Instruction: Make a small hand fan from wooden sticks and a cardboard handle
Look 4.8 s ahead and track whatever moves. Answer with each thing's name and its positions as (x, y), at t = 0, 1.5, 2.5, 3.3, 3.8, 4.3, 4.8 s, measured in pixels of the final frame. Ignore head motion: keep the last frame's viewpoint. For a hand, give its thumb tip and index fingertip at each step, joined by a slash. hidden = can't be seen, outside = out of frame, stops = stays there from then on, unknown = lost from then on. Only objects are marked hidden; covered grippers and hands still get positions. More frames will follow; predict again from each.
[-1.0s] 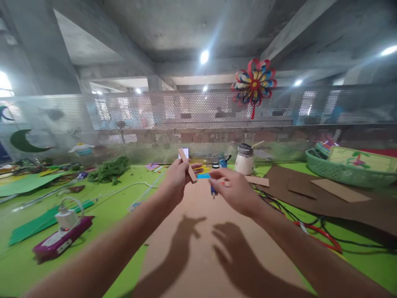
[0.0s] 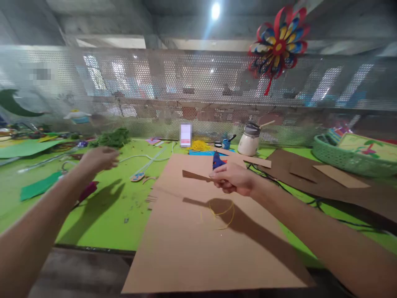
bundle of flat wooden sticks: (203, 178) (207, 198) (222, 192) (222, 203) (216, 198) (218, 189) (214, 189)
thin yellow string: (227, 217) (160, 189) (188, 190) (161, 195) (152, 196) (170, 187) (220, 192)
right hand: (205, 179)/(216, 184) (212, 200)/(210, 203) (225, 196)/(232, 207) (227, 205)/(234, 218) (225, 201)/(233, 212) (225, 194)/(229, 201) (218, 190)/(220, 193)

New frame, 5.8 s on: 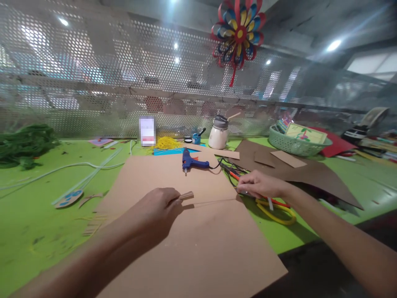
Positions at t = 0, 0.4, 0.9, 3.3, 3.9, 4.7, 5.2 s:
bundle of flat wooden sticks: (179, 197) (177, 204) (185, 202) (173, 196) (169, 189) (175, 212) (175, 224)
thin yellow string: (215, 190) (219, 195) (214, 195) (201, 194) (199, 185) (204, 203) (203, 209)
small tan cardboard rectangle: (288, 159) (288, 159) (288, 159) (281, 137) (186, 255) (199, 219) (197, 214)
left hand: (184, 200)/(176, 214) (182, 206)/(173, 224) (187, 204)/(181, 219) (176, 196)/(175, 203) (170, 188)/(172, 191) (178, 213)/(175, 223) (175, 223)/(174, 238)
right hand: (237, 188)/(242, 197) (247, 190)/(252, 199) (236, 182)/(230, 180) (278, 142)/(275, 140) (221, 258)/(202, 241) (221, 228)/(217, 231) (217, 226)/(221, 239)

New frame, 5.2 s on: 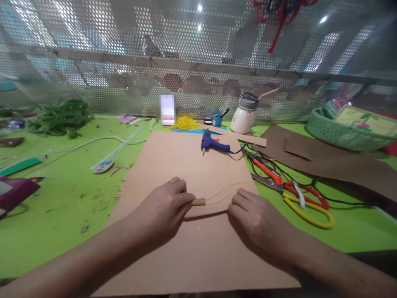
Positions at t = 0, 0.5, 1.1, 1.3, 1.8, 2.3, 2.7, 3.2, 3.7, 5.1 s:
bundle of flat wooden sticks: (192, 202) (189, 203) (185, 202) (185, 200) (185, 197) (181, 189) (178, 191) stops
thin yellow string: (220, 193) (213, 199) (210, 198) (207, 195) (214, 192) (211, 191) (200, 194) (203, 195) (215, 194) (214, 196)
blue hot glue gun: (212, 143) (212, 143) (212, 143) (208, 141) (208, 138) (218, 155) (236, 183) (233, 186) (225, 180) (225, 185)
left hand: (191, 201)/(190, 214) (189, 202)/(192, 210) (186, 201)/(185, 210) (184, 202)/(183, 212) (183, 198)/(184, 207) (186, 187)/(177, 197) (189, 187)/(173, 200) (190, 188)/(175, 199) (189, 187)/(177, 200) (190, 188)/(178, 200)
right hand: (234, 212)/(236, 224) (228, 215)/(227, 221) (224, 198)/(225, 207) (217, 149)/(216, 147) (207, 141)/(208, 135) unknown

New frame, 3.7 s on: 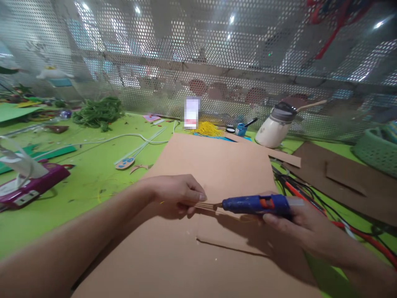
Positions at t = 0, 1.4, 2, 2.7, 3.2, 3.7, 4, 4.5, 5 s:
right hand: (258, 216)/(243, 211) (259, 222)/(254, 226) (256, 218)/(242, 212) (253, 213)/(239, 211) (252, 214)/(239, 214) (257, 214)/(244, 210) (254, 221)/(242, 215) (254, 211)/(243, 211) (257, 210)/(246, 210)

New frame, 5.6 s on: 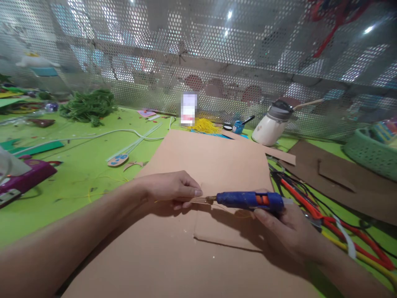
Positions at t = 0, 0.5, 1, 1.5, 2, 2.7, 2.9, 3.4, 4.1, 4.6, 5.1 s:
bundle of flat wooden sticks: (195, 199) (195, 200) (195, 200) (195, 200) (197, 200) (197, 199) (197, 199) (197, 198) (197, 199) (202, 197) (203, 193)
blue hot glue gun: (251, 200) (251, 205) (249, 202) (250, 204) (248, 203) (254, 198) (254, 200) (253, 202) (253, 202) (263, 192) (261, 195)
left hand: (208, 197)/(187, 209) (208, 196)/(188, 210) (209, 196)/(189, 210) (209, 196)/(190, 210) (212, 195)/(189, 209) (213, 195)/(188, 209) (212, 195)/(188, 208) (213, 193)/(188, 208) (211, 195)/(188, 208) (206, 201)/(197, 211) (209, 195)/(207, 202)
right hand: (251, 208)/(238, 206) (252, 211)/(240, 211) (250, 210)/(239, 209) (251, 213)/(237, 209) (250, 212)/(240, 214) (255, 206)/(244, 211) (255, 210)/(245, 213) (254, 211)/(248, 216) (256, 212)/(251, 218) (266, 200)/(259, 211) (262, 204)/(256, 211)

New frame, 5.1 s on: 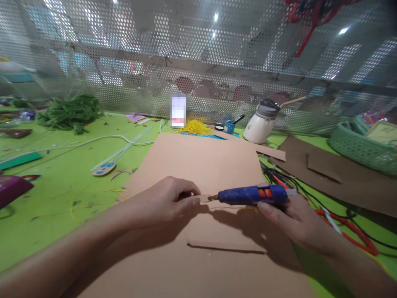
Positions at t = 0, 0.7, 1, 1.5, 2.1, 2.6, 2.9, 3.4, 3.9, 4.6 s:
thin yellow string: (226, 207) (227, 209) (227, 209) (227, 209) (227, 206) (226, 206) (226, 201) stops
blue hot glue gun: (253, 195) (251, 197) (249, 195) (250, 194) (249, 193) (246, 192) (250, 188) (253, 187) (256, 187) (251, 189)
right hand: (255, 205)/(249, 212) (252, 204)/(242, 209) (249, 203)/(235, 204) (253, 202)/(251, 214) (252, 198)/(253, 213) (248, 198)/(253, 216) (255, 194)/(255, 211) (256, 195)/(258, 212) (259, 194)/(258, 211) (256, 195)/(255, 212)

